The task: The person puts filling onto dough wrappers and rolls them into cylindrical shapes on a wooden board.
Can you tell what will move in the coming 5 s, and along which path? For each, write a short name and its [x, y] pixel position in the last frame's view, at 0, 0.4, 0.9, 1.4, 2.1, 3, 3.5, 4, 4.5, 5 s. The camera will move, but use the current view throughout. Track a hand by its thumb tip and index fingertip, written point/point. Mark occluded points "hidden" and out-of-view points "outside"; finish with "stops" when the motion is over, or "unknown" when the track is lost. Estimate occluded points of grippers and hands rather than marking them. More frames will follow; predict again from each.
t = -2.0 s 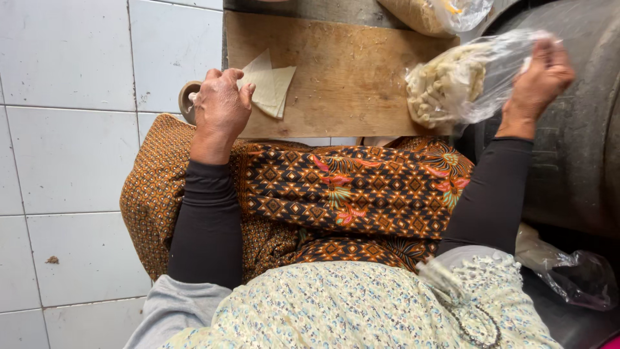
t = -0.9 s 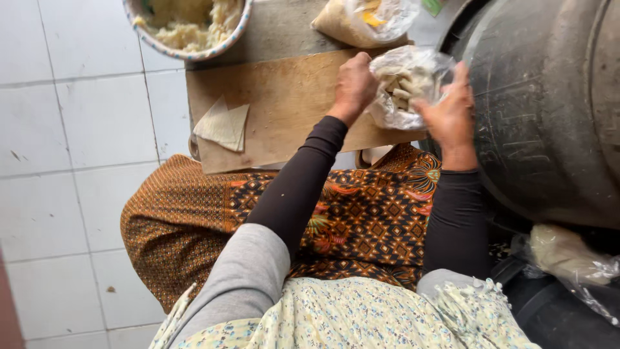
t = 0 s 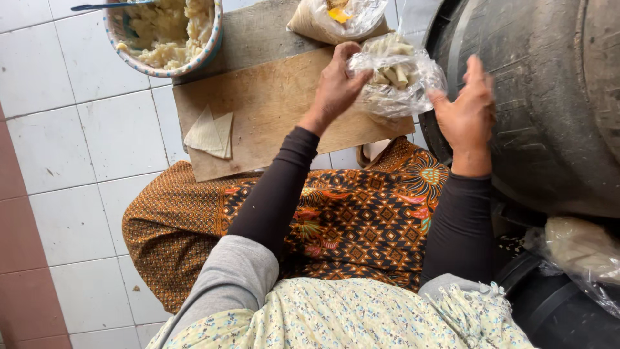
clear plastic bag of pale sticks: [395, 78] [397, 80] [397, 71] [388, 83] [405, 80] [381, 76] stops
triangular dough wrapper: hidden hidden hidden hidden hidden hidden hidden [317, 109] [301, 110] [280, 93]
left hand: [372, 70]/[360, 49] [376, 91]/[382, 67] [383, 103]/[388, 86] [302, 127]/[303, 117] [232, 133]/[228, 124] [257, 130]/[252, 127] [257, 132]/[252, 128] [262, 130]/[253, 122] [256, 129]/[251, 126] [245, 122]/[234, 111]
right hand: [432, 93]/[452, 66] [422, 102]/[413, 96] [423, 79]/[419, 73] [409, 78]/[411, 76] [434, 77]/[438, 82] [290, 123]/[289, 118] [318, 108]/[313, 104] [356, 108]/[349, 102] [304, 122]/[302, 116] [292, 111]/[287, 97]

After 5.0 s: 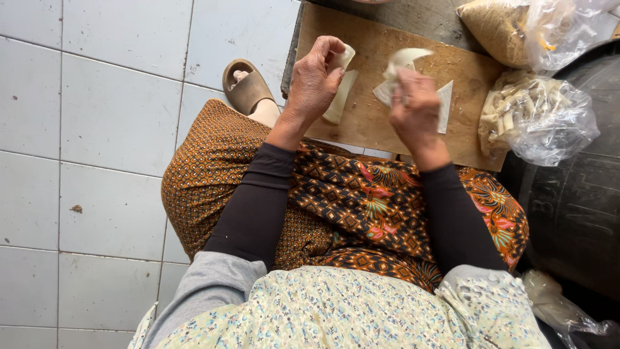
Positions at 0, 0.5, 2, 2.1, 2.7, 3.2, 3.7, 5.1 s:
triangular dough wrapper: [405, 61] [368, 51] stops
triangular dough wrapper: [343, 58] [356, 94] [372, 120] [371, 121] [364, 127] stops
triangular dough wrapper: hidden hidden hidden hidden [339, 80] [322, 45] [322, 45] [327, 29]
triangular dough wrapper: hidden hidden hidden hidden hidden [322, 61] [353, 60] [443, 57]
left hand: [342, 68]/[341, 48] [357, 91]/[364, 66] [339, 69]/[330, 62] [334, 69]/[326, 66] [324, 77]/[316, 71] [316, 90]/[316, 80] [317, 96]/[316, 90] [327, 36]/[325, 17]
right hand: [397, 86]/[403, 67] [378, 97]/[374, 84] [385, 121]/[388, 113] [356, 114]/[359, 100] [359, 84]/[351, 77] [335, 62]/[333, 53] [370, 56]/[364, 53] [452, 67]/[453, 64]

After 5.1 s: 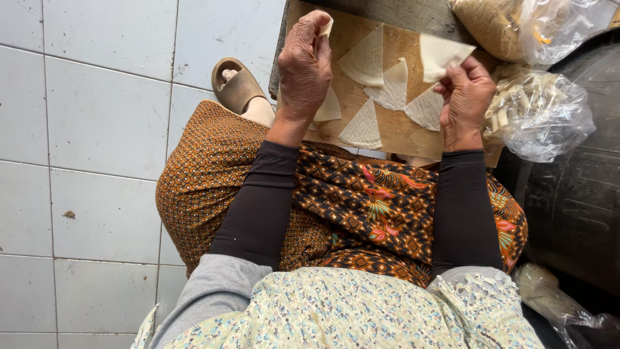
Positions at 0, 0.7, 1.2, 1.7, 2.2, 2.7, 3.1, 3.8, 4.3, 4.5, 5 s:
triangular dough wrapper: [325, 27] [332, 28] [330, 25] [350, 34] [350, 77] [331, 56] [325, 42] stops
triangular dough wrapper: [442, 55] [426, 58] [430, 63] stops
triangular dough wrapper: hidden hidden hidden hidden hidden [327, 98] [327, 98] [327, 90] [346, 86] [343, 102] [340, 92]
left hand: [325, 35]/[323, 15] [329, 37]/[330, 19] [329, 37]/[330, 21] [356, 65]/[366, 48] [333, 53]/[331, 52] [313, 39]/[307, 29] [300, 37]/[296, 36] [300, 83]/[297, 76] stops
right hand: [451, 65]/[451, 62] [419, 85]/[421, 76] [446, 73]/[445, 75] [410, 78]/[396, 80] [373, 80]/[366, 67] [355, 49]/[353, 42] [333, 39]/[333, 30] [335, 100]/[344, 91] [357, 91]/[357, 90] [345, 123]/[342, 120] [350, 103]/[348, 94]

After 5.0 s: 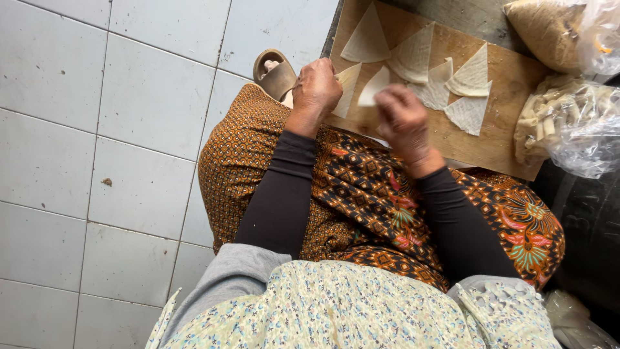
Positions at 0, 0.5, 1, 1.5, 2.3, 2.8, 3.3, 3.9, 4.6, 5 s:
small yellow spoon: [598, 44] [598, 44] [598, 44] [598, 44] [598, 44] [598, 44] [598, 44] [598, 44] [596, 35] [595, 31]
triangular dough wrapper: [374, 88] [382, 101] stops
triangular dough wrapper: [347, 89] [348, 78] [405, 117] [423, 126] [423, 135] [425, 135] stops
left hand: [331, 78]/[332, 75] [336, 78]/[334, 74] [396, 106]/[397, 102] [411, 112]/[409, 112] [416, 93]/[434, 119] [379, 108]/[372, 100] [380, 104]/[380, 97] [391, 97]/[382, 87] [390, 96]/[377, 81] [394, 99]/[380, 83]
right hand: [381, 102]/[380, 93] [403, 98]/[401, 87] [424, 125]/[416, 117] [442, 134]/[435, 131] [439, 141]/[437, 138] [439, 138]/[441, 136] [439, 76]/[443, 60] [478, 40]/[485, 27] [578, 41]/[580, 38] [597, 29]/[585, 23]

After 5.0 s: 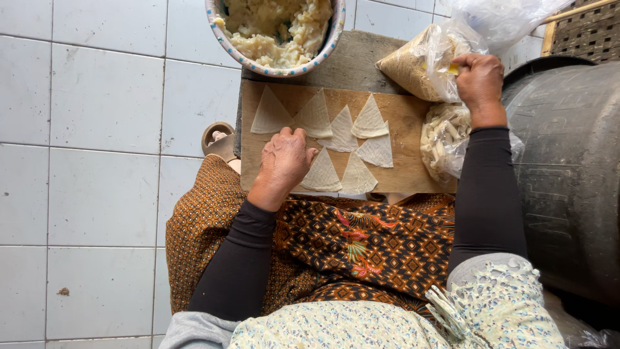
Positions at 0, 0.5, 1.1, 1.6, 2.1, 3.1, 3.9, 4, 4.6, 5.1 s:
small yellow spoon: [454, 68] [455, 58] [468, 68] [404, 99] [323, 119] [314, 117] [339, 138] [337, 139] [335, 137] [450, 75]
left hand: [315, 152]/[301, 141] [317, 153]/[302, 142] [314, 154]/[300, 141] [305, 146]/[291, 136] [292, 133]/[275, 129] [300, 134]/[281, 128] [307, 137]/[289, 130] stops
right hand: [463, 63]/[453, 61] [451, 67]/[440, 60] [476, 78]/[474, 67] [422, 98]/[414, 90] [349, 113]/[338, 110] [343, 111]/[333, 107] [371, 133]/[359, 127] [369, 135]/[357, 128] [369, 134]/[358, 126] [478, 82]/[465, 75]

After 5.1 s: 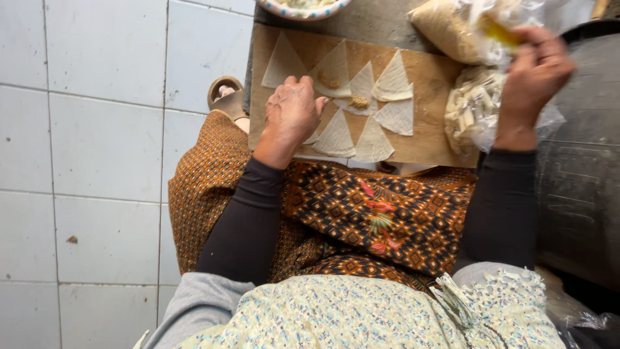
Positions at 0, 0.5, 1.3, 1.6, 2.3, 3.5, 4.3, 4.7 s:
small yellow spoon: [500, 32] [485, 30] [498, 43] [420, 81] [524, 23] [487, 40] [293, 68] outside
left hand: [325, 100]/[307, 90] [328, 102]/[309, 91] [329, 104]/[313, 92] [330, 106]/[313, 93] [332, 108]/[316, 96] [306, 93]/[293, 88] [280, 68]/[262, 68] [281, 74]/[265, 69]
right hand: [523, 46]/[509, 36] [497, 30]/[483, 18] [514, 57]/[509, 45] [441, 80]/[430, 73] [554, 28]/[535, 25] [506, 47]/[498, 34] [315, 68]/[305, 54] [557, 13]/outside

